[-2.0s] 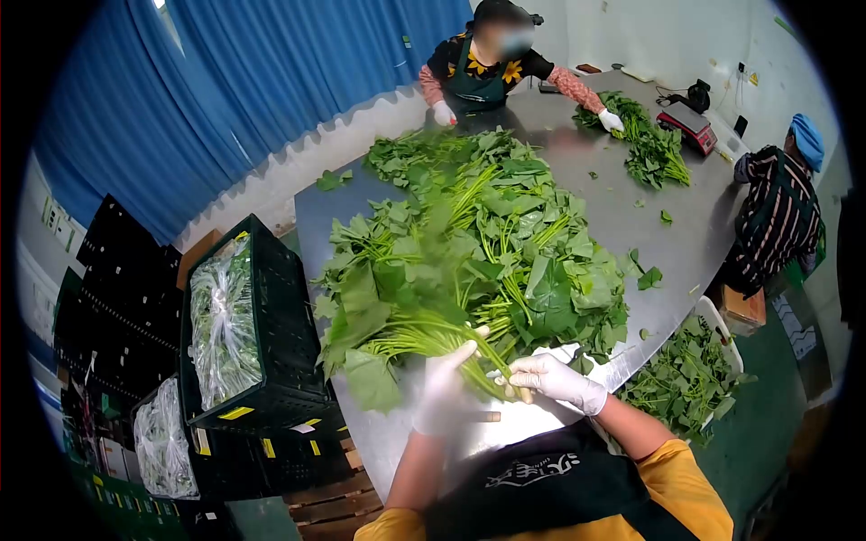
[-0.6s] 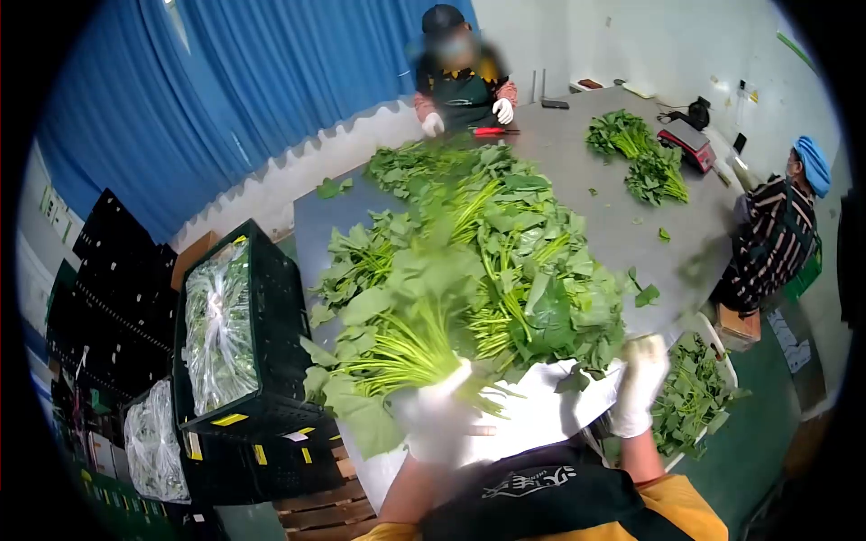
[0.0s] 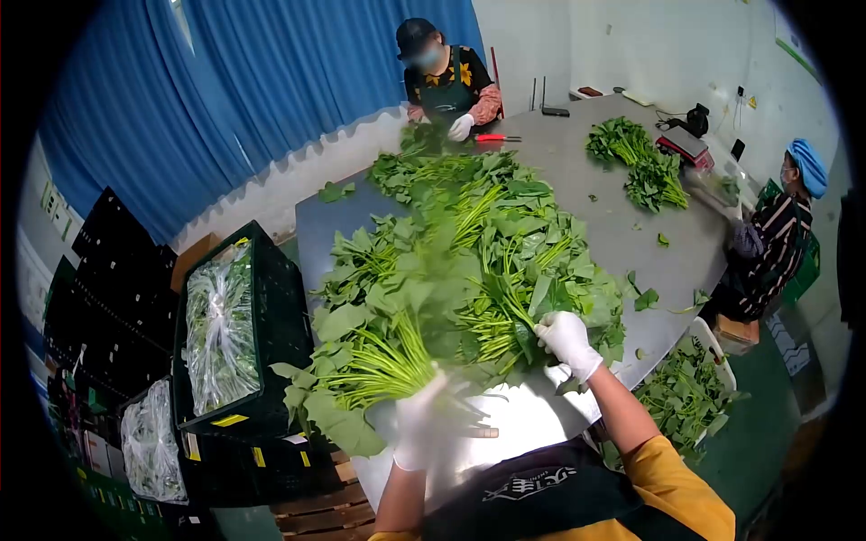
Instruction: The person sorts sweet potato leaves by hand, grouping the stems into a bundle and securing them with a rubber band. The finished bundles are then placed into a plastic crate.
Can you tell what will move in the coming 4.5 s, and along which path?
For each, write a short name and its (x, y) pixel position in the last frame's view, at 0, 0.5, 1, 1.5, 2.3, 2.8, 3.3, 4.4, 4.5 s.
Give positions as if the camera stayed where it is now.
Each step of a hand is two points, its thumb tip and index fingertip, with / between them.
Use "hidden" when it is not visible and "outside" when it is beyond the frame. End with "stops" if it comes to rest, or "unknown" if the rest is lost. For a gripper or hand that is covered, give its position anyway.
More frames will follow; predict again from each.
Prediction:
bundle of sweet potato leaves: (379, 368) (411, 351) (427, 351) (444, 348) (368, 363) (418, 340) (420, 343) (377, 354) (377, 357)
left hand: (446, 378)/(441, 362) (469, 363)/(466, 355) (495, 392)/(493, 366) (501, 376)/(509, 373) (434, 362)/(424, 351) (479, 352)/(467, 339) (482, 359)/(476, 349) (427, 364)/(415, 344) (424, 372)/(423, 351)
right hand: (534, 328)/(541, 334) (533, 371)/(530, 375) (512, 383)/(511, 377) (539, 372)/(540, 373) (533, 308)/(540, 309) (523, 376)/(525, 369) (545, 362)/(538, 359) (507, 321)/(515, 306) (499, 315)/(510, 310)

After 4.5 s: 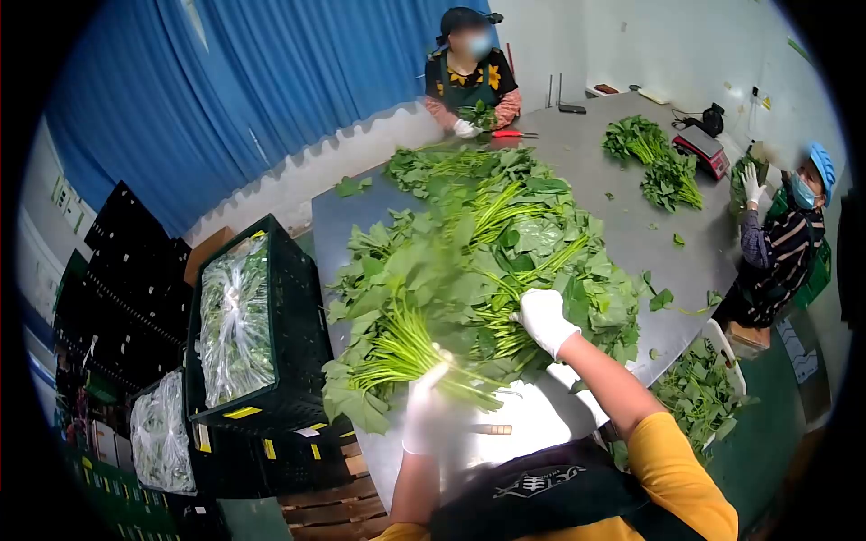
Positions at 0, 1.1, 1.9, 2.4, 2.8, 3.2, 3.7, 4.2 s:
bundle of sweet potato leaves: (395, 352) (435, 336) (447, 335) (408, 343) (375, 346) (345, 366) (333, 366) (342, 380)
handful of leafy stems: hidden hidden hidden hidden (486, 209) (486, 209) (496, 202) (513, 168)
left hand: (442, 367)/(441, 346) (494, 355)/(498, 347) (517, 364)/(515, 368) (454, 341)/(455, 336) (430, 355)/(421, 344) (405, 378)/(394, 365) (387, 378)/(381, 367) (398, 393)/(392, 383)
right hand: (517, 312)/(528, 307) (523, 369)/(521, 376) (527, 359)/(521, 354) (641, 349)/(635, 336) (547, 306)/(538, 297) (485, 261)/(482, 236) (488, 252)/(468, 210) (533, 200)/(514, 181)

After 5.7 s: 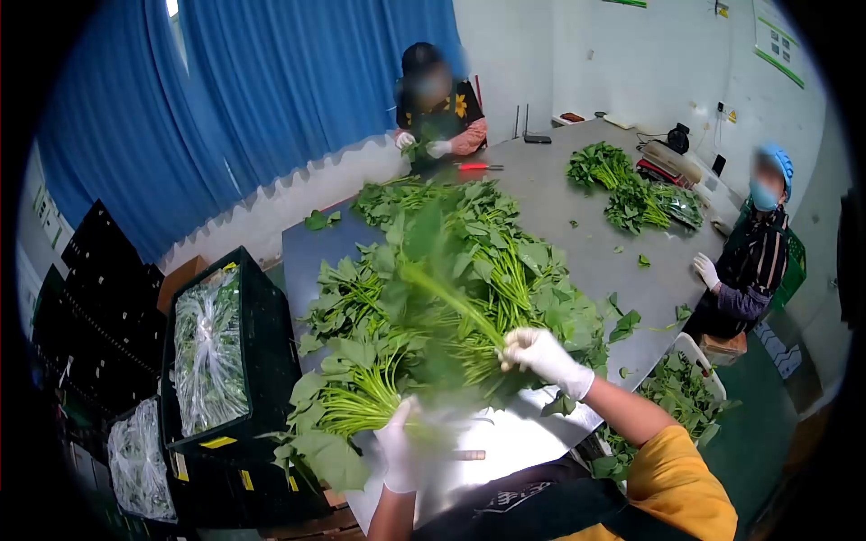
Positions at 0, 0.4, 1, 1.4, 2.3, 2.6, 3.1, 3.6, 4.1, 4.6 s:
bundle of sweet potato leaves: (352, 406) (370, 403) (404, 385) (416, 376) (439, 368) (433, 370) (431, 366) (475, 370) (464, 373) (463, 378)
leafy sweet potato sprig: (440, 287) (456, 325) (440, 336) (429, 342) hidden hidden hidden hidden hidden hidden
left hand: (404, 405)/(400, 398) (432, 398)/(428, 393) (470, 393)/(467, 387) (473, 396)/(470, 390) (493, 403)/(497, 398) (486, 409)/(493, 394) (494, 407)/(495, 384) (528, 434)/(528, 426) (501, 414)/(491, 392) (505, 418)/(493, 397)
right hand: (509, 345)/(508, 349) (502, 406)/(503, 399) (522, 412)/(517, 408) (510, 420)/(507, 410) (534, 406)/(535, 391) (506, 416)/(512, 402) (632, 364)/(622, 353) (593, 342)/(590, 329) (586, 348)/(585, 337) (576, 357)/(580, 336)

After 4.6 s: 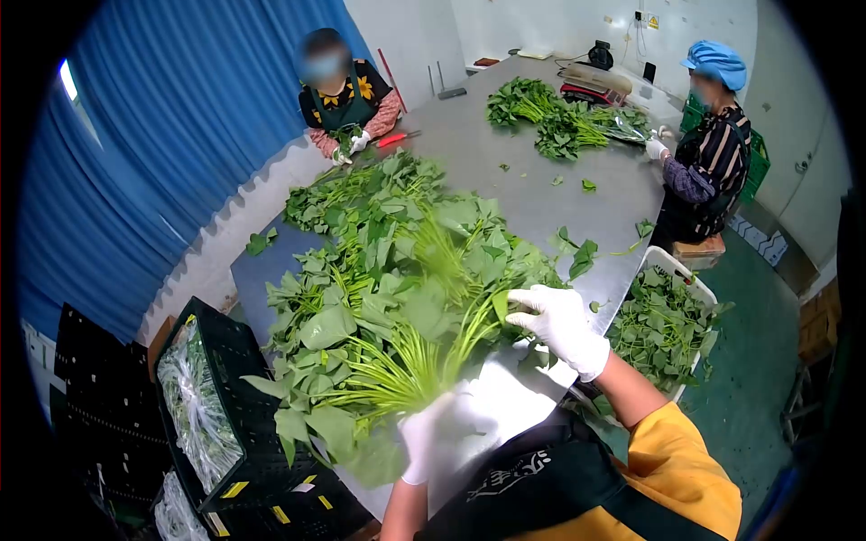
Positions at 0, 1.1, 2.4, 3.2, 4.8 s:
bundle of sweet potato leaves: (399, 372) (372, 368) (315, 392) (320, 403) (344, 385)
left hand: (456, 401)/(440, 381) (424, 397)/(427, 385) (363, 397)/(359, 379) (374, 400)/(368, 388) (412, 403)/(419, 392)
right hand: (515, 318)/(513, 295) (585, 265)/(578, 249) (467, 280)/(465, 273) (453, 289)/(439, 295) (441, 408)/(433, 386)

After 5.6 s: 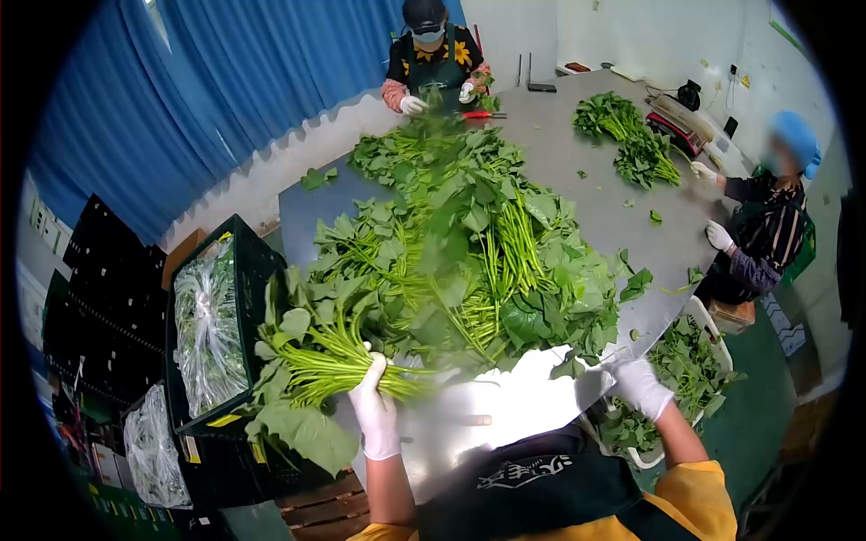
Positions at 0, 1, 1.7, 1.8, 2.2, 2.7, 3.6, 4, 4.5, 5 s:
bundle of sweet potato leaves: (325, 362) (382, 346) (366, 348) (331, 359) (353, 354) (352, 350) (371, 344) (373, 352) (352, 359) (359, 358)
leafy sweet potato sprig: hidden hidden hidden hidden hidden hidden hidden hidden (534, 227) (541, 198)
left hand: (380, 360)/(365, 345) (432, 361)/(436, 358) (427, 357)/(419, 349) (389, 353)/(368, 340) (413, 358)/(400, 346) (416, 358)/(412, 355) (440, 364)/(437, 361) (438, 364)/(433, 359) (416, 365)/(413, 365) (420, 365)/(406, 353)
right hand: (605, 390)/(604, 367) (479, 389)/(481, 379) (553, 373)/(552, 382) (597, 411)/(594, 408) (494, 341)/(516, 342) (473, 373)/(474, 387) (537, 380)/(536, 392) (575, 341)/(566, 330) (555, 255)/(553, 242) (567, 283)/(545, 277)

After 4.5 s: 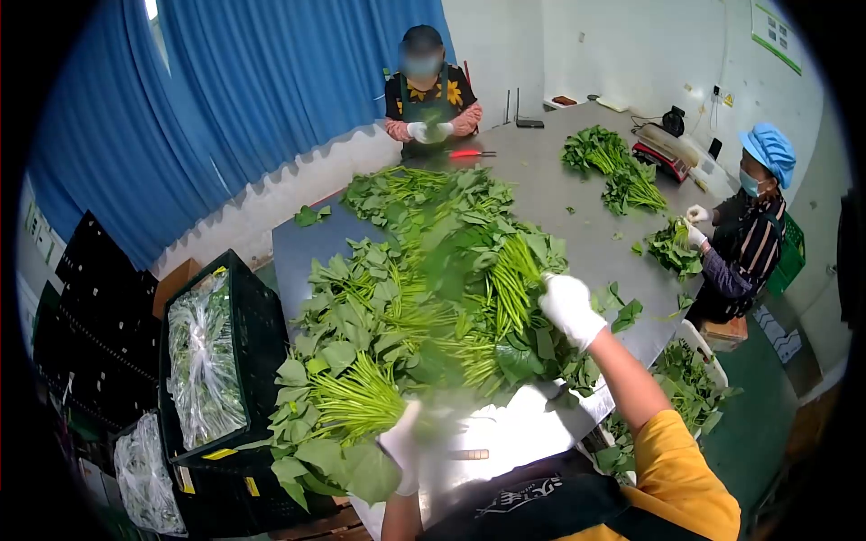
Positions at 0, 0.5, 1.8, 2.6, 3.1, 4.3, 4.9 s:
bundle of sweet potato leaves: (352, 399) (358, 398) (404, 384) (438, 375) (407, 370) (378, 384) (384, 374)
leafy sweet potato sprig: (525, 268) (532, 242) hidden hidden hidden hidden hidden
left hand: (414, 404)/(412, 404) (419, 404)/(405, 393) (447, 403)/(448, 395) (473, 402)/(479, 395) (457, 398)/(455, 379) (445, 411)/(431, 388) (448, 395)/(434, 378)
right hand: (546, 294)/(544, 281) (558, 322)/(537, 317) (511, 441)/(490, 430) (534, 400)/(523, 394) (594, 418)/(596, 398) (554, 259)/(559, 261) (547, 355)/(530, 362)

